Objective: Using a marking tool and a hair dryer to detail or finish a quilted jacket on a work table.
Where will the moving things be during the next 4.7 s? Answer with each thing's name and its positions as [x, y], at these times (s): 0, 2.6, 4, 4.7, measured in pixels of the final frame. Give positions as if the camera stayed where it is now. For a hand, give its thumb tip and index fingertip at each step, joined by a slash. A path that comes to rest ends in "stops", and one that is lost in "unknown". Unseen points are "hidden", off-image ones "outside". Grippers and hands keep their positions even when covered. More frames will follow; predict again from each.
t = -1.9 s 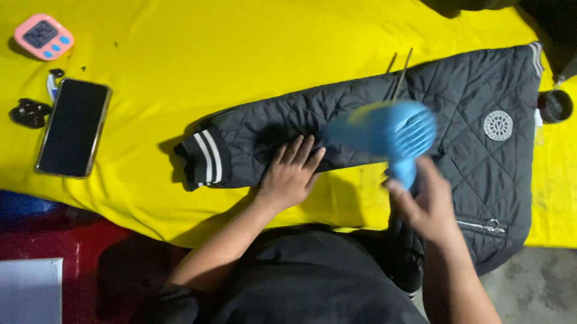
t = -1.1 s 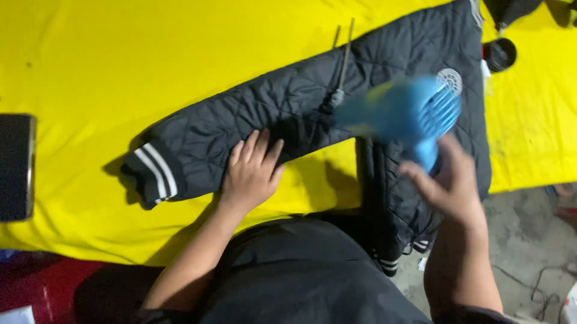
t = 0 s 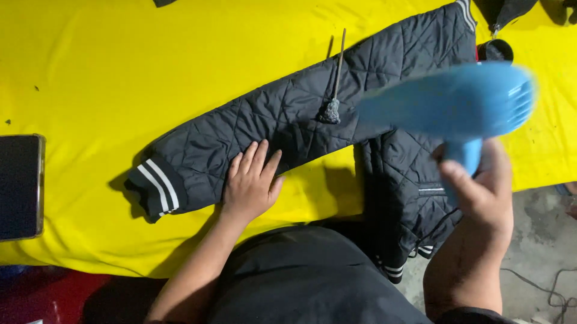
blue hair dryer: [458, 106] [328, 119] [348, 139] [356, 145]
left hand: [283, 180]/[281, 152] [76, 208]/[16, 158] [261, 166]/[239, 132] [262, 165]/[239, 130]
right hand: [447, 167]/[456, 144] [334, 174]/[351, 147] [361, 190]/[367, 163] [366, 193]/[377, 165]

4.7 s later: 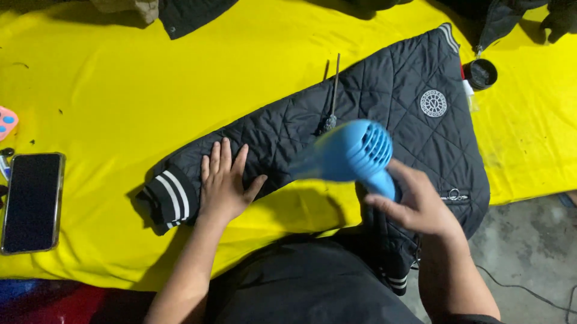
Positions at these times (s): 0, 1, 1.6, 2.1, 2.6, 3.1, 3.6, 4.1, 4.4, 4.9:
blue hair dryer: [352, 155] [347, 154] [427, 111] [418, 125] [366, 147] [396, 134] [539, 111] [491, 128] stops
left hand: [265, 177]/[244, 145] [261, 179]/[243, 148] [275, 171]/[256, 137] [291, 157]/[275, 125] [245, 152]/[227, 128] [246, 153]/[228, 129] [252, 154]/[232, 127] [284, 152]/[273, 124] [274, 158]/[269, 125] [226, 169]/[204, 140]
right hand: [364, 200]/[373, 173] [360, 195]/[364, 166] [415, 164]/[441, 152] [409, 178]/[428, 145] [372, 195]/[380, 162] [386, 182]/[403, 150] [513, 138]/[539, 135] [320, 134]/[355, 74] [272, 150]/[276, 115] [263, 143]/[276, 94]

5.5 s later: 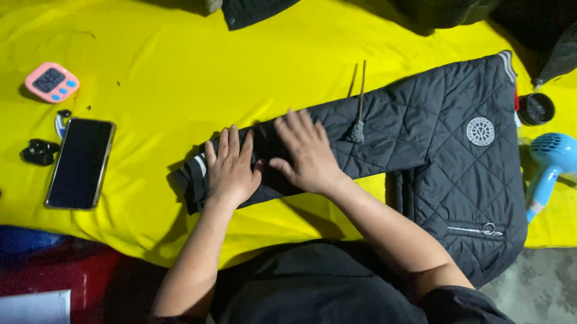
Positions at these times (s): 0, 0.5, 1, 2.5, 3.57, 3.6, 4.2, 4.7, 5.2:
wooden dauber stick with cloth tip: [361, 103] [361, 103] [361, 103] [361, 103] [381, 94] [391, 93] [366, 113] [371, 145] [358, 145]
left hand: [262, 159]/[250, 133] [264, 159]/[249, 132] [264, 159]/[249, 132] [265, 161]/[251, 134] [320, 163]/[313, 130] [320, 162]/[312, 129] [316, 165]/[308, 132] [311, 162]/[308, 132] [310, 163]/[307, 133]
right hand: [270, 165]/[277, 120] [297, 160]/[304, 124] [302, 152]/[320, 107] [289, 164]/[300, 126] [384, 115]/[379, 119] [393, 113]/[385, 118] [343, 132]/[351, 126] [336, 160]/[346, 152] [323, 164]/[330, 157]

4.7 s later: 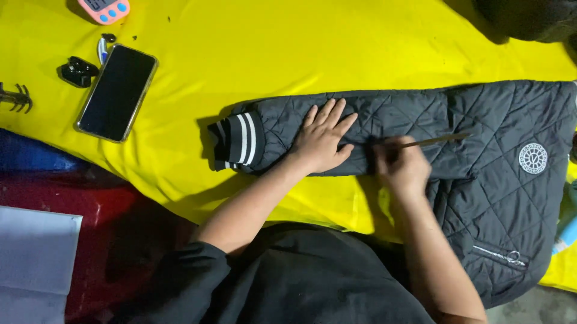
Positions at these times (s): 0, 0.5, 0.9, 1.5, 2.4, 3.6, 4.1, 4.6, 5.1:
wooden dauber stick with cloth tip: [422, 143] [411, 140] [457, 135] [409, 138] [479, 99] [460, 93] [469, 90] [488, 106] [503, 108]
right hand: [376, 150]/[389, 145] [362, 151]/[372, 146] [394, 135]/[399, 133] [355, 142]/[363, 137] [423, 121]/[433, 119] [406, 103]/[414, 99] [421, 97]/[429, 93] [439, 119]/[443, 114] [448, 133]/[460, 129]

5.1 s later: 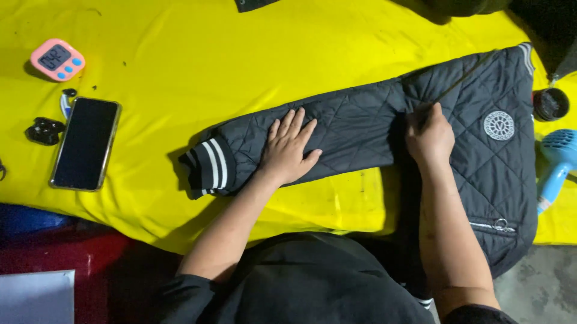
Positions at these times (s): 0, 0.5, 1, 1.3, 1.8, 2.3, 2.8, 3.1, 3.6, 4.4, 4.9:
wooden dauber stick with cloth tip: [451, 88] [429, 102] [428, 98] [359, 133] [361, 127] [371, 112] [426, 73] [425, 72] [431, 72] [315, 131] [434, 93]
left hand: [319, 150]/[314, 121] [319, 151]/[314, 120] [320, 152]/[315, 121] [318, 151]/[315, 121] [317, 151]/[315, 121] [320, 152]/[314, 122] [307, 154]/[296, 121] [310, 135]/[292, 99] [323, 148]/[303, 103] [291, 158]/[275, 124] [289, 157]/[274, 124]
right hand: [410, 120]/[421, 114] [401, 116]/[409, 112] [389, 125]/[398, 121] [329, 158]/[336, 151] [328, 154]/[334, 145] [340, 123]/[352, 119] [385, 100]/[396, 95] [385, 100]/[396, 96] [383, 101]/[397, 96] [301, 153]/[308, 147] [531, 132]/[555, 132]

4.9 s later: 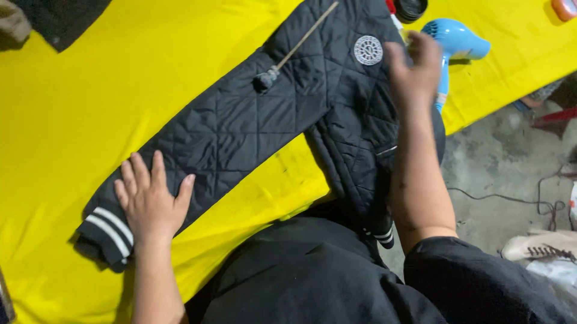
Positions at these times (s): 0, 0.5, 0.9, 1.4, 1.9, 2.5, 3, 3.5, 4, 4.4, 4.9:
blue hair dryer: [451, 45] [448, 42] [466, 49] [460, 83] [256, 172] [271, 148] [239, 199] [257, 164] [339, 84] [331, 69] [330, 67]
left hand: [189, 179]/[156, 154] [190, 179]/[156, 155] [191, 182]/[158, 157] [192, 179]/[160, 154] [222, 187]/[192, 162] [226, 170]/[194, 139] [242, 176]/[215, 138] [228, 189]/[206, 142] [237, 176]/[208, 143] stops
right hand: [389, 44]/[408, 34] [448, 78]/[453, 80] [442, 79]/[458, 78] [428, 153]/[430, 131] [278, 217]/[291, 211] [292, 203]/[291, 183] [274, 242]/[273, 226] [289, 212]/[283, 184] [337, 147]/[347, 121] [331, 129]/[343, 106] [329, 130]/[338, 104]

